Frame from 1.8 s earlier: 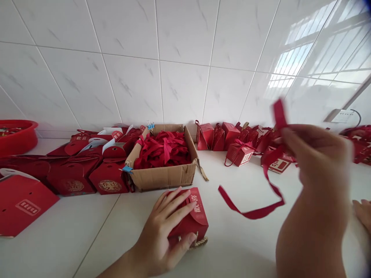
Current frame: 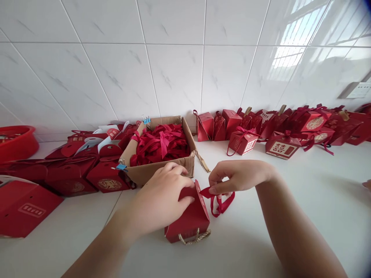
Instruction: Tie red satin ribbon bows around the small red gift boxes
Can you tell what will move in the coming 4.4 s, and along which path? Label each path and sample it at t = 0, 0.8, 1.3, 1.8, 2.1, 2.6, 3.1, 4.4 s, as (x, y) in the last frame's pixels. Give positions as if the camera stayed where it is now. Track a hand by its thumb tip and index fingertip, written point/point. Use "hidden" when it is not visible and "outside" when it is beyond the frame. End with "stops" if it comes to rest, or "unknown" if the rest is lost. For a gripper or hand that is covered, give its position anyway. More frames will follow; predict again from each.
small red gift box with gold rope handle: (188, 215) (186, 215) (182, 216) (182, 216) (182, 216) (180, 219) (178, 219) (181, 218)
red satin ribbon: (219, 202) (216, 203) (179, 177) (156, 186) (160, 203) (183, 207) (183, 220) (174, 211)
left hand: (192, 196)/(195, 197) (190, 183)/(187, 194) unknown
right hand: (210, 194)/(226, 196) (204, 193)/(213, 197) (212, 185)/(214, 189) (187, 150)/(175, 160) (156, 170)/(166, 203) (176, 184)/(182, 194) (170, 195)/(175, 202) (208, 181)/(206, 183)

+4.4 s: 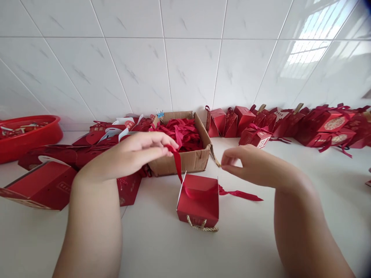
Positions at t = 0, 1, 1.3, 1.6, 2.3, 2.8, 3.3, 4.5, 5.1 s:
red satin ribbon: (198, 192) (182, 182) (183, 183) (182, 181) (181, 180) (183, 177) (194, 177) (201, 195) (204, 200)
left hand: (170, 148)/(176, 151) (121, 112)/(124, 104) (121, 111)/(133, 112) (146, 137)/(147, 139) (162, 170)/(165, 167) (166, 161)/(165, 162) unknown
right hand: (226, 170)/(224, 173) (230, 187)/(229, 183) (229, 184)/(232, 187) (232, 188)/(234, 191) (233, 193)/(233, 190) (232, 187)/(229, 191) (238, 179)/(239, 181) (245, 127)/(245, 105) (243, 123)/(244, 100)

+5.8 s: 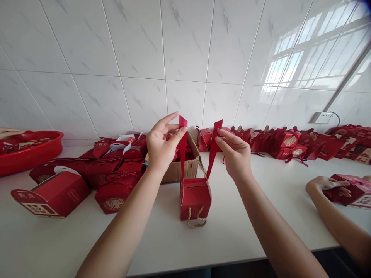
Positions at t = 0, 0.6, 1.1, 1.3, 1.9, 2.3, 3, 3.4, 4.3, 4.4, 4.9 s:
red satin ribbon: (194, 182) (196, 160) (196, 157) (196, 157) (191, 158) (192, 156) (192, 180) (194, 185) (194, 189) stops
left hand: (187, 129)/(179, 115) (207, 137)/(202, 134) (208, 140)/(195, 136) (205, 147)/(202, 147) (189, 156)/(194, 156) (192, 150)/(186, 146) (143, 176)/(145, 172) (137, 202)/(138, 198) (134, 213)/(135, 209) (137, 214)/(137, 209) (190, 190)/(192, 184)
right hand: (217, 140)/(219, 130) (206, 135)/(204, 130) (206, 133)/(201, 142) (206, 136)/(203, 144) (201, 152)/(192, 155) (201, 149)/(194, 151) (233, 178)/(231, 185) (235, 193)/(236, 201) (244, 197)/(246, 205) (244, 194)/(244, 195) (197, 201)/(191, 177)

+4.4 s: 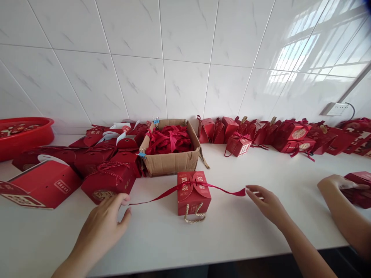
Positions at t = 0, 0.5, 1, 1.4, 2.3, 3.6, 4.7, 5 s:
red satin ribbon: (192, 182) (193, 183) (193, 183) (193, 183) (193, 183) (193, 183) (204, 180) (205, 173)
left hand: (128, 208)/(129, 203) (187, 184)/(190, 179) (189, 188)/(189, 181) (181, 182)/(175, 180) (185, 189)/(188, 182) (184, 184)/(182, 175) (191, 181)/(191, 168) (205, 175)/(203, 172)
right hand: (247, 189)/(246, 190) (195, 197)/(189, 170) (196, 195)/(190, 175) (207, 179)/(207, 173) (204, 196)/(198, 173) (203, 181)/(199, 172) (212, 175)/(205, 179) (211, 174)/(203, 174)

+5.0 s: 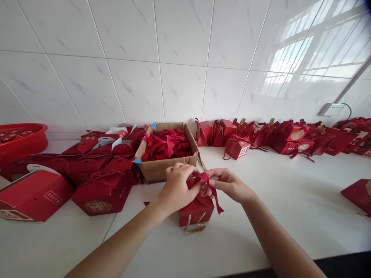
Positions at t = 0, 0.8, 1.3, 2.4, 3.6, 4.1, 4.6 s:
red satin ribbon: (203, 181) (196, 184) (197, 182) (193, 184) (189, 189) stops
left hand: (203, 184)/(201, 180) (203, 189)/(201, 191) (195, 182)/(194, 190) (194, 184)/(193, 181) (183, 189)/(176, 195) (184, 186)/(175, 194) (183, 187)/(172, 190)
right hand: (209, 183)/(201, 182) (209, 180)/(200, 168) (210, 179)/(206, 179) (207, 187)/(198, 181) (196, 188)/(195, 197) stops

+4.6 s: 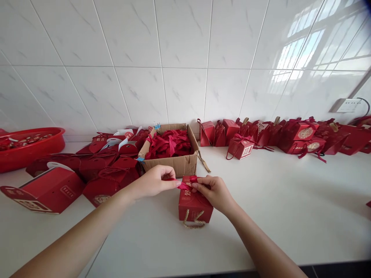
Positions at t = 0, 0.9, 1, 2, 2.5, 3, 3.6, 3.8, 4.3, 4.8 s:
red satin ribbon: (188, 184) (198, 177) (198, 176) (195, 176) (194, 180) stops
left hand: (182, 182)/(172, 185) (221, 155)/(223, 160) (224, 155)/(226, 161) (219, 148)/(218, 145) (194, 186)/(191, 180) (193, 183)/(187, 178) (192, 184)/(186, 179) (192, 183)/(186, 178) (189, 182)/(190, 179) (188, 180)/(191, 176)
right hand: (194, 183)/(192, 193) (198, 188)/(202, 198) (198, 188)/(204, 198) (194, 185)/(203, 197) (196, 187)/(200, 197) (196, 185)/(205, 189) (195, 188)/(191, 186) (195, 190)/(191, 187) (197, 186)/(194, 188) (195, 182)/(194, 195)

